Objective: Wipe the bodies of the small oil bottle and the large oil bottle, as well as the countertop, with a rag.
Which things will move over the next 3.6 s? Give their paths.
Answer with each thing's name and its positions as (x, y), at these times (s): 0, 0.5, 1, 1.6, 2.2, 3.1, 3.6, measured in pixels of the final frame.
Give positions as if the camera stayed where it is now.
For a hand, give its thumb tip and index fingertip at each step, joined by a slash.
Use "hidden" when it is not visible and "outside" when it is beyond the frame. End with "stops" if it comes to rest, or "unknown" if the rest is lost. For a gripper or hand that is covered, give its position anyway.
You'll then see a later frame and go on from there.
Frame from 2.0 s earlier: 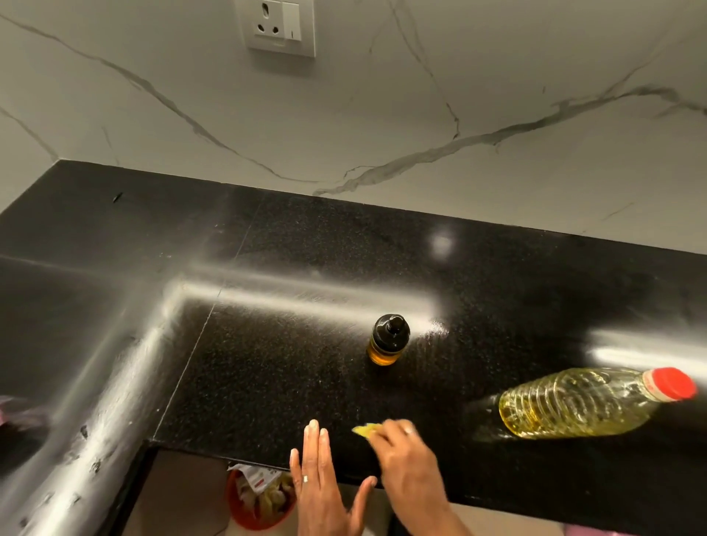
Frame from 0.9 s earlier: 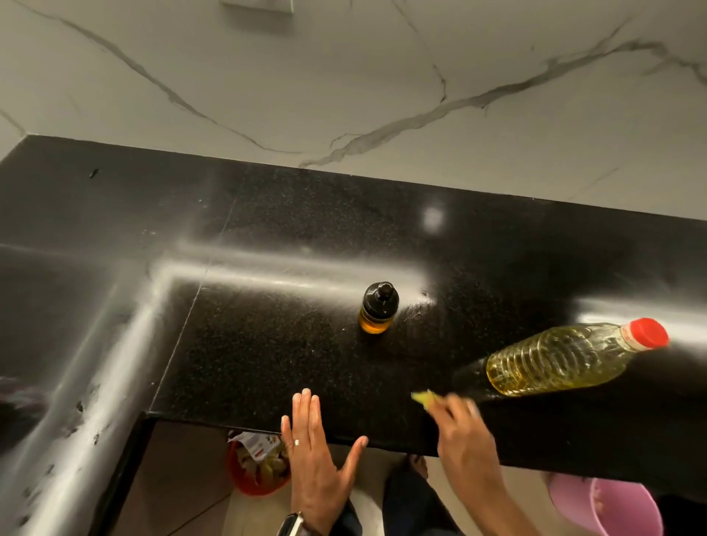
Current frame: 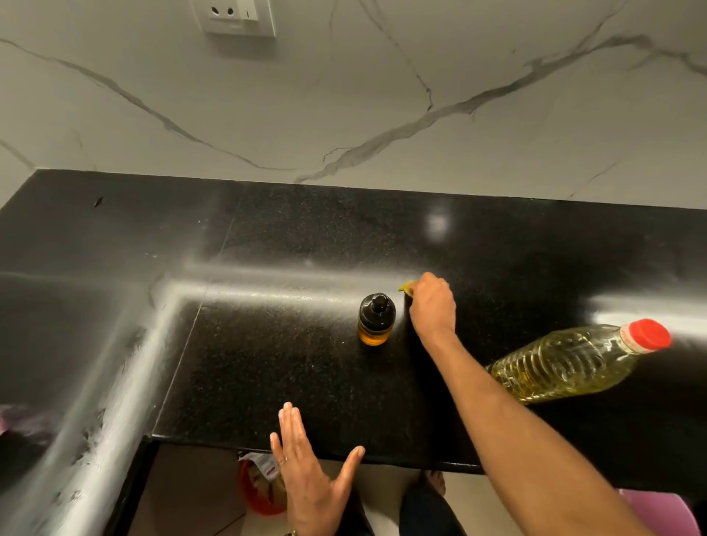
small yellow rag: (407, 288) (368, 341) (319, 408) (299, 418) (659, 414) (294, 409) (445, 425)
left hand: (359, 446)/(296, 404) (360, 448)/(299, 405) (333, 415)/(282, 396) (319, 448)/(252, 429) (327, 462)/(270, 423) (316, 469)/(266, 422) (403, 346)/(353, 301)
right hand: (425, 294)/(423, 296) (393, 306)/(394, 314) (330, 432)/(313, 422) (310, 430)/(297, 430) (669, 438)/(671, 440) (305, 444)/(302, 429) (451, 500)/(450, 453)

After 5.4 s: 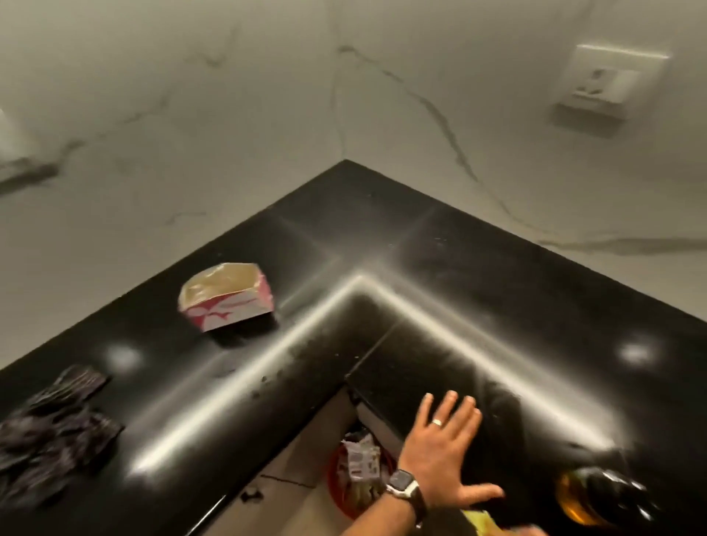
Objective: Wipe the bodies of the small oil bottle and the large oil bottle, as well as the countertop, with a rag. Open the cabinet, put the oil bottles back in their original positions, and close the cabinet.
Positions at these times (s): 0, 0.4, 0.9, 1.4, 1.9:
small yellow rag: hidden (283, 382) (274, 394) (274, 394) hidden
left hand: (484, 481)/(461, 416) (465, 484)/(456, 439) (479, 478)/(463, 404) (528, 526)/(499, 452) outside

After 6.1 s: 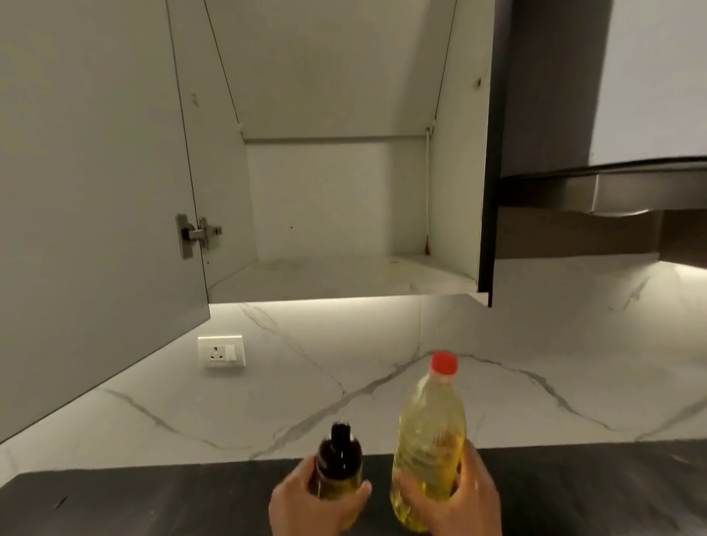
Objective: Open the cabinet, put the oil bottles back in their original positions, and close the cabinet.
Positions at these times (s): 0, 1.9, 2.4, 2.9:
small oil bottle with black cap: (339, 473) (304, 247) (304, 247) hidden
large oil bottle with red cap: (431, 444) (406, 197) (406, 197) hidden
brown cabinet door with paper notices: (94, 188) hidden outside (354, 94)
right hand: (387, 456)/(434, 413) outside unknown

